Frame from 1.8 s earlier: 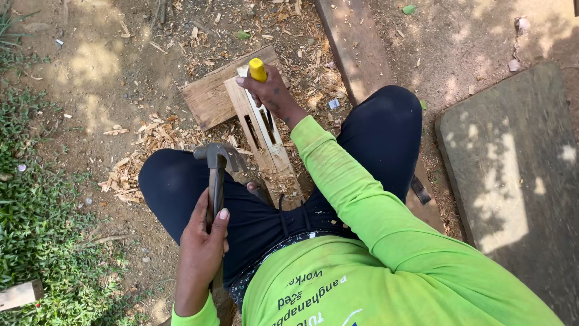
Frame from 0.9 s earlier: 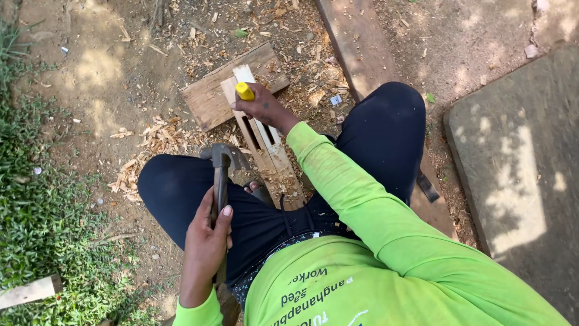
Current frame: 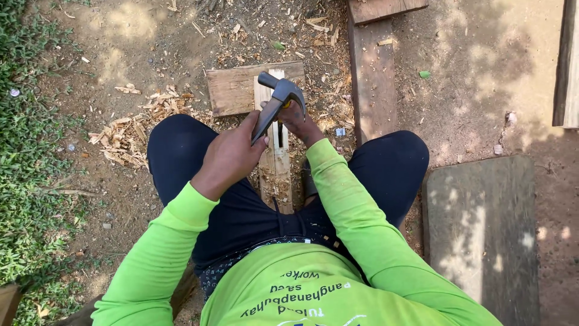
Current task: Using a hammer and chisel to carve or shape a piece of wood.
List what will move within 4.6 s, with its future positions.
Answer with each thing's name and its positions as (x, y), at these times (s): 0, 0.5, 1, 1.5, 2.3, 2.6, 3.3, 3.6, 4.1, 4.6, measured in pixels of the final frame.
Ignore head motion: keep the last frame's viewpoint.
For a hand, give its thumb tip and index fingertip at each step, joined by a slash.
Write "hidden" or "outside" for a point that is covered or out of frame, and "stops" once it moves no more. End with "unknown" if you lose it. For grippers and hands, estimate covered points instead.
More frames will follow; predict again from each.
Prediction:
right hand: (268, 110)/(268, 105) (269, 101)/(269, 105) (270, 102)/(267, 103) (271, 97)/(276, 101) (269, 100)/(275, 101) (268, 102)/(272, 104) stops

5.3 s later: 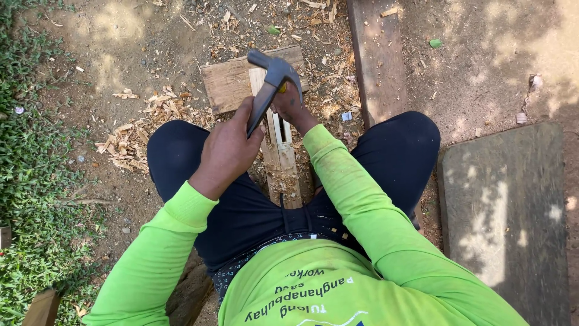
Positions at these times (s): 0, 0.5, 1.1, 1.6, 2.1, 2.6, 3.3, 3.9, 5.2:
claw hammer: (262, 100) (257, 92) (257, 78) (262, 86) (259, 88) (259, 68) (260, 88) (263, 95) (250, 118)
yellow-handled chisel: (281, 96) (281, 90) (278, 91) (278, 90) (279, 91) (276, 90) (279, 91) (281, 94) (289, 107)
left hand: (262, 130)/(249, 97) (258, 120)/(246, 90) (258, 106)/(248, 75) (253, 111)/(250, 90) (256, 112)/(249, 97) (258, 94)/(251, 75) (257, 112)/(249, 100) (262, 117)/(254, 102) (259, 142)/(248, 114)
right hand: (264, 91)/(269, 95) (265, 82)/(269, 86) (260, 83)/(268, 94) (261, 85)/(263, 90) (262, 88)/(267, 93) (260, 87)/(264, 92) (266, 84)/(266, 91) (263, 93)/(267, 95) (270, 107)/(278, 110)

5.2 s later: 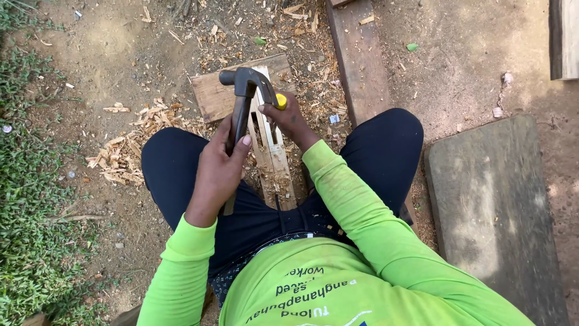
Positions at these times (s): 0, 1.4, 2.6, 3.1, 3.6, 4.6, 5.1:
claw hammer: (241, 116) (237, 106) (247, 55) (246, 49) (245, 45) (246, 59) (250, 97)
yellow-handled chisel: (278, 109) (270, 102) (267, 97) stops
left hand: (250, 138)/(239, 113) (245, 128)/(229, 100) (251, 84)/(233, 53) (249, 78)/(231, 43) (249, 74)/(227, 41) (249, 88)/(233, 55) (251, 117)/(240, 94)
right hand: (260, 109)/(267, 111) (253, 95)/(260, 101) (249, 91)/(256, 95) (249, 91)/(255, 94) (248, 93)/(257, 97) (250, 96)/(259, 100) (250, 97)/(256, 100)

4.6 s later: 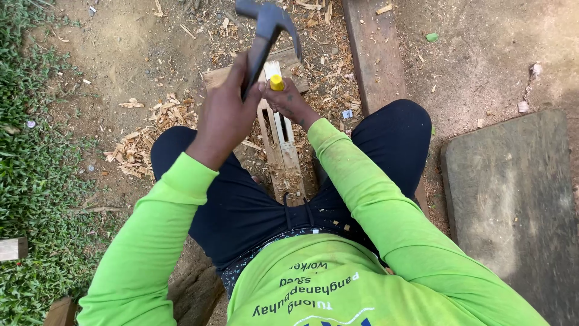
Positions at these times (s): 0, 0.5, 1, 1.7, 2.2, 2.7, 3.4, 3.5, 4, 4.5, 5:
claw hammer: (258, 56) (261, 94) (261, 93) (261, 96) (250, 102) (255, 121) (223, 130) (220, 131) (229, 123) (238, 140) (245, 148)
yellow-handled chisel: (278, 92) (278, 94) (278, 93) (279, 99) (294, 105) (282, 112) (275, 84) (275, 80) (293, 83) (312, 78) (279, 97)
left hand: (261, 86)/(244, 52) (262, 115)/(252, 91) (261, 115)/(251, 89) (263, 116)/(255, 99) (257, 124)/(241, 98) (262, 140)/(249, 114) (232, 148)/(214, 123) (229, 150)/(211, 125) (239, 144)/(223, 117) (247, 162)/(231, 135) (254, 168)/(238, 140)
right hand: (262, 92)/(270, 95) (262, 92)/(267, 95) (266, 94)/(267, 89) (264, 88)/(265, 90) (278, 103)/(284, 105) (275, 98)/(277, 101) (258, 88)/(267, 87) (261, 84)/(270, 82) (275, 73)/(285, 75) (297, 64)/(307, 67) (262, 95)/(269, 95)

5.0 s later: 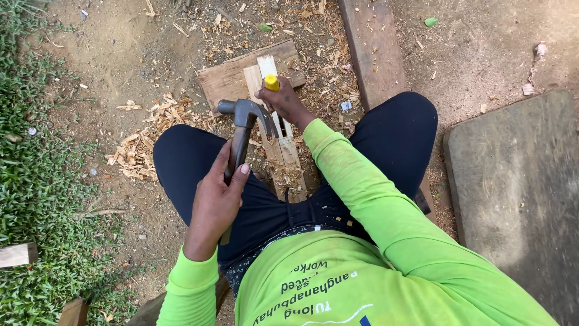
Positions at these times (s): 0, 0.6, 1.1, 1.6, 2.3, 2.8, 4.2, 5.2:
yellow-handled chisel: (273, 94) (291, 79) (290, 77) (277, 93) (270, 85) (277, 83) (279, 78) (275, 91)
right hand: (256, 92)/(263, 92) (273, 70)/(284, 74) (278, 62)/(286, 70) (259, 89)/(268, 91) (258, 91)/(267, 91) (262, 79)/(267, 86) (259, 70)/(268, 72) (256, 87)/(264, 88)

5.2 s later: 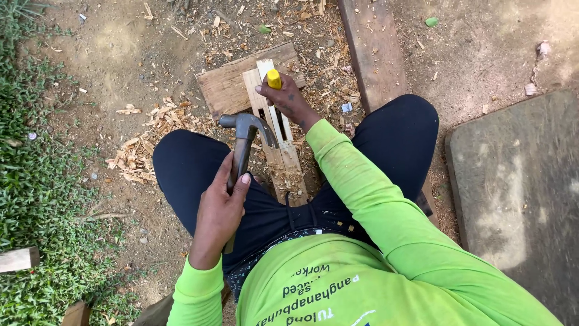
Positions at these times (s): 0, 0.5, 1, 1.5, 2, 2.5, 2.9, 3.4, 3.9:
claw hammer: (241, 158) (230, 169) (220, 166) (243, 77) (241, 56) (238, 46) (241, 59) (243, 52) (252, 86)
yellow-handled chisel: (275, 91) (275, 83) (272, 84) (273, 80) (274, 80) (273, 83) (270, 83) (270, 86) (271, 89)
left hand: (249, 178)/(233, 152) (246, 188)/(238, 184) (238, 188)/(230, 174) (241, 108)/(225, 102) (236, 93)/(224, 85) (229, 90)/(221, 82) (224, 96)/(221, 88) (232, 96)/(227, 85) (232, 106)/(228, 99)
right hand: (256, 88)/(264, 89) (259, 80)/(256, 76) (252, 85)/(259, 87) (256, 78)/(263, 86) (256, 78)/(264, 82) (255, 81)/(264, 83) (252, 81)/(260, 83) (252, 84)/(262, 86) (254, 86)/(261, 88)

